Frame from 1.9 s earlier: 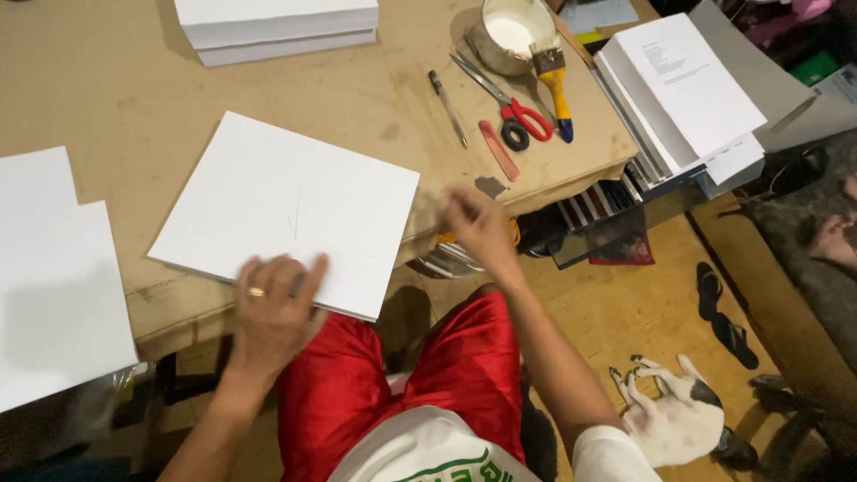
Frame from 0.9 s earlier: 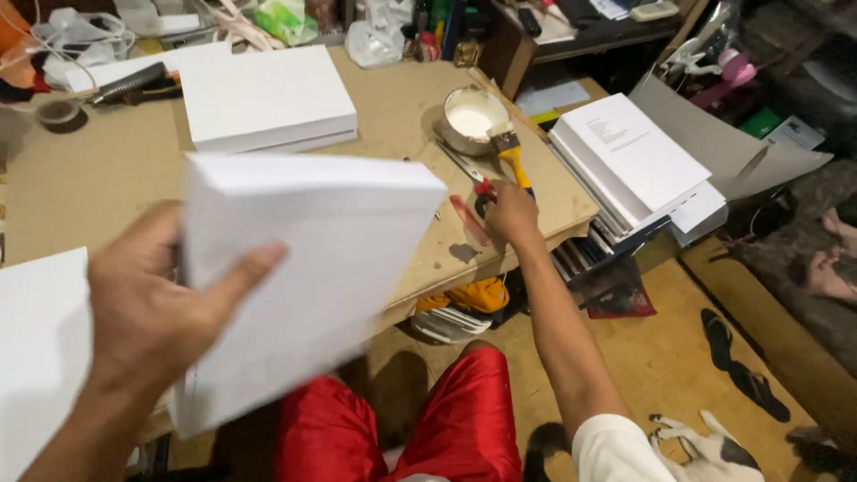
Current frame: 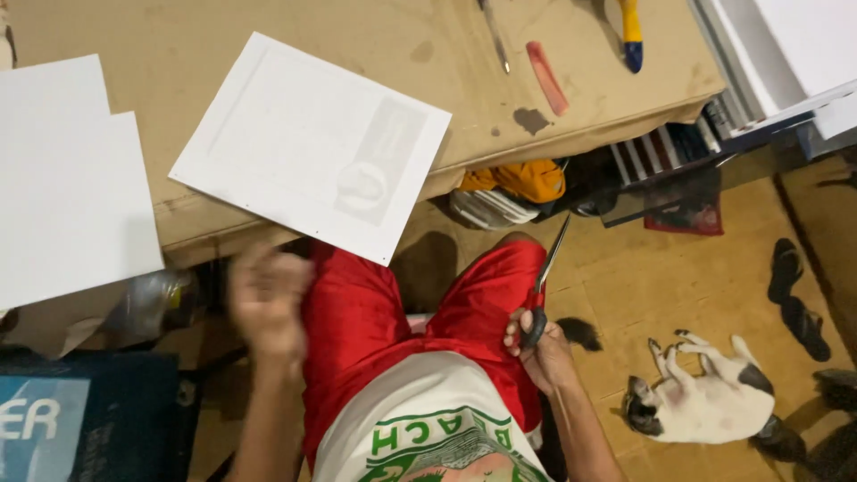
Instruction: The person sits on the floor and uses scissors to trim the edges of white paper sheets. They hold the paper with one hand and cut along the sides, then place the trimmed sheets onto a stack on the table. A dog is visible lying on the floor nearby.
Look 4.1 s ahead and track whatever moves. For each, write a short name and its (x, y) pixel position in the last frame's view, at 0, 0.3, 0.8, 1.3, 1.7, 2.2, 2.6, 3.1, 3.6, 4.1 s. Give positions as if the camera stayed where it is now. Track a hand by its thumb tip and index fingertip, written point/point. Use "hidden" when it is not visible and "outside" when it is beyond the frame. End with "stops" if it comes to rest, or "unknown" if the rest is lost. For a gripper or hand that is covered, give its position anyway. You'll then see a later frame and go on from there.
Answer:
thick stack of white paper with a faint print: (316, 145) (319, 139) (369, 156) (372, 163) (339, 196) (321, 151) (317, 167) (322, 172) (320, 179) (319, 165)
scissors with red and black handles: (541, 284) (505, 300) (496, 302) (513, 294) (539, 283) (520, 291) (519, 295) (536, 288) (532, 286) (523, 292)
left hand: (292, 265)/(266, 245) (365, 222)/(361, 224) (432, 233)/(430, 232) (427, 231)/(431, 235) (341, 291)/(334, 256) (307, 269)/(349, 246) (353, 255)/(362, 249) (361, 266)/(364, 274) (368, 260)/(386, 247) (362, 258)/(394, 252)
right hand: (524, 317)/(512, 319) (488, 329)/(480, 325) (462, 342)/(464, 332) (487, 330)/(480, 330) (516, 317)/(505, 321) (506, 316)/(496, 321) (499, 322)/(492, 329) (515, 315)/(504, 322) (509, 311)/(504, 344) (508, 312)/(500, 319)

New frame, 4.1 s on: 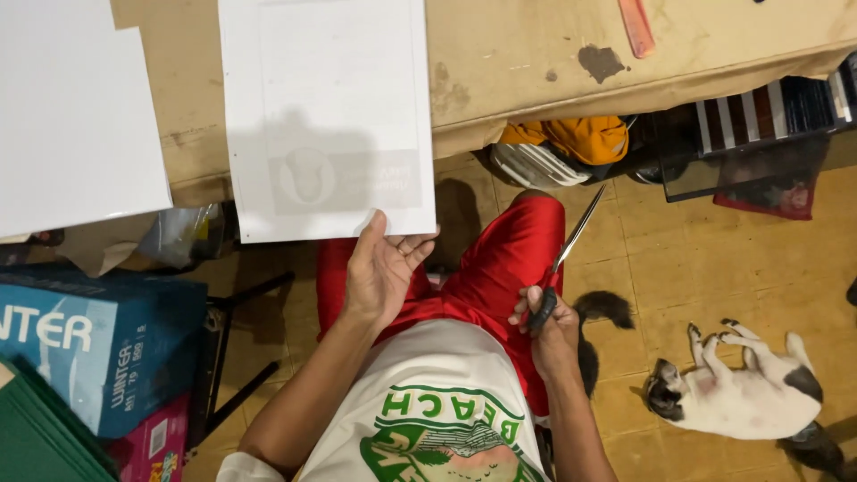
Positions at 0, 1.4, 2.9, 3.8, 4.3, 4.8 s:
thick stack of white paper with a faint print: (329, 104) (314, 110) (353, 129) (357, 125) stops
scissors with red and black handles: (552, 270) (513, 281) (488, 283) stops
left hand: (372, 216)/(409, 212) (295, 226)/(305, 221) (448, 223)/(451, 219) stops
right hand: (532, 289)/(522, 294) (489, 305)/(488, 308) (485, 330)/(466, 325) (472, 330)/(463, 334) stops

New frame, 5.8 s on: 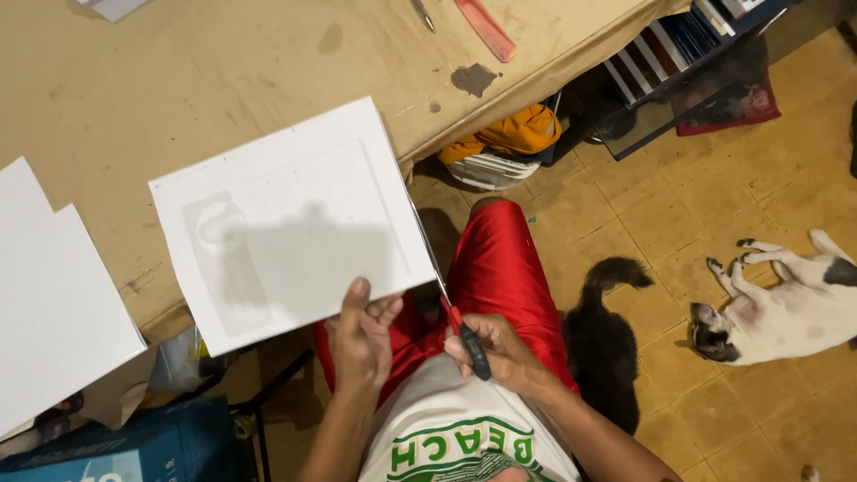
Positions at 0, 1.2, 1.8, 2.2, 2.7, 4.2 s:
thick stack of white paper with a faint print: (293, 225) (292, 228) (295, 227) (294, 227) (297, 230) (305, 245)
scissors with red and black handles: (446, 297) (460, 311) (457, 314) (453, 312) (454, 314) (462, 312)
left hand: (363, 282)/(359, 268) (359, 288)/(371, 289) (362, 285)/(372, 288) (362, 287)/(372, 290) (364, 285)/(370, 287) (373, 302)/(381, 301)
right hand: (450, 349)/(455, 353) (468, 364)/(463, 366) (452, 361)/(466, 372) (448, 361)/(460, 370) (449, 362)/(468, 376) (461, 363)/(467, 368)

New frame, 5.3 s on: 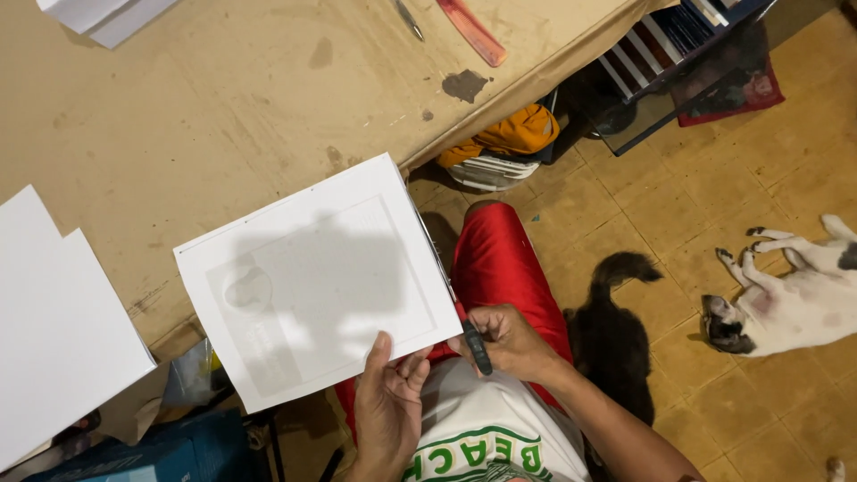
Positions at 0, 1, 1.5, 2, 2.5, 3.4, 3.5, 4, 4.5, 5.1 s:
scissors with red and black handles: (455, 301) (457, 312) (456, 313) (454, 306) (454, 309) (451, 309) (449, 306) (446, 299) (440, 285) (444, 294)
left hand: (384, 338)/(398, 325) (383, 339)/(396, 329) (382, 339)/(397, 325) (380, 341)/(393, 327) (382, 352)/(401, 336) (381, 356)/(401, 338) (383, 355)/(401, 339) (379, 354)/(384, 332) stops
right hand: (448, 345)/(470, 351) (448, 354)/(473, 366) (443, 348)/(466, 356) (445, 347)/(463, 358) (447, 359)/(461, 357) (456, 369)/(466, 358) (445, 362)/(462, 350) (457, 347)/(460, 351) (441, 330)/(449, 333) (441, 335)/(456, 349)

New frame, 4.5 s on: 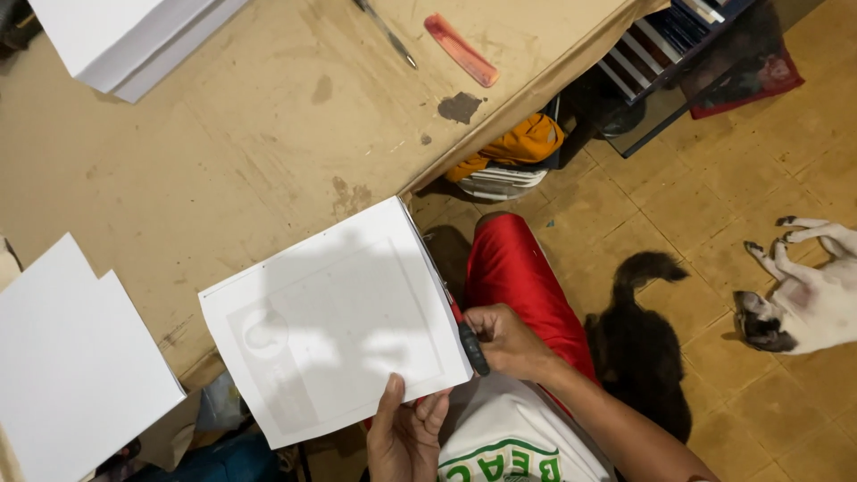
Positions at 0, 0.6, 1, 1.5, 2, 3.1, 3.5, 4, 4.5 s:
thick stack of white paper with a faint print: (336, 321) (336, 324) (337, 322) (251, 251) (270, 240) (292, 296) (306, 264) (302, 230) (302, 224)
scissors with red and black handles: (453, 305) (457, 314) (459, 314) (509, 293) (441, 222) (432, 222) (468, 163) (496, 311) (464, 325)
left hand: (397, 378)/(400, 356) (397, 381)/(397, 357) (398, 381)/(403, 356) (319, 285)/(349, 289) (233, 363)/(249, 351) (333, 426)/(347, 385) (370, 360)/(353, 322) (395, 292)/(402, 282) (411, 294)/(403, 283)
right hand: (457, 350)/(464, 353) (456, 356)/(472, 369) (460, 360)/(470, 363) (496, 328)/(510, 344) (405, 255)/(424, 249) (389, 259)/(392, 232) (420, 204)/(437, 160) (485, 355)/(490, 351) (475, 372)/(472, 377)

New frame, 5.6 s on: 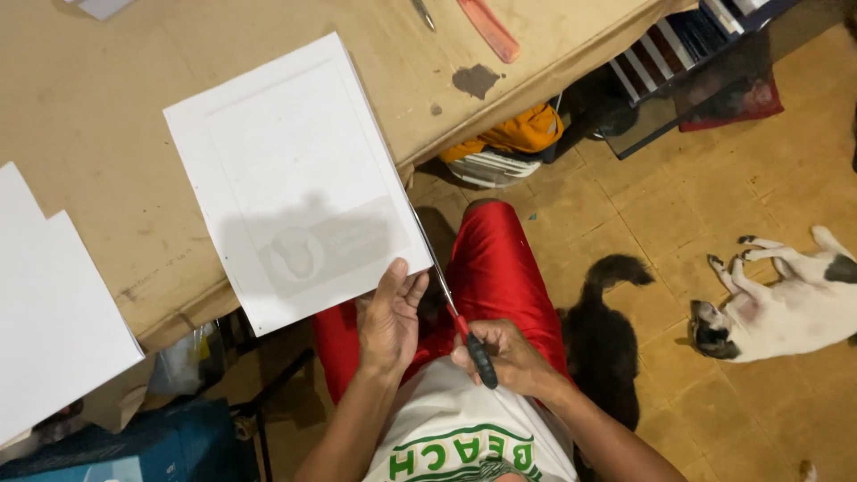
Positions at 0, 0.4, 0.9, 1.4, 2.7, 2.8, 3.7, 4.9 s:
thick stack of white paper with a faint print: (297, 182) (300, 184) (300, 182) (313, 213) (320, 226) (319, 227) (326, 247) (330, 261)
left hand: (401, 264)/(394, 254) (402, 265)/(398, 258) (369, 269)/(375, 271) (384, 303)/(392, 296) (390, 314)/(404, 312) (390, 316)/(402, 314) (390, 335)/(408, 320) (370, 354)/(368, 328)
right hand: (452, 354)/(469, 364) (452, 358)/(476, 365) (482, 357)/(474, 368) (445, 346)/(459, 349) (451, 357)/(466, 365) (451, 359)/(473, 369) (445, 349)/(457, 352) (451, 360)/(460, 362)

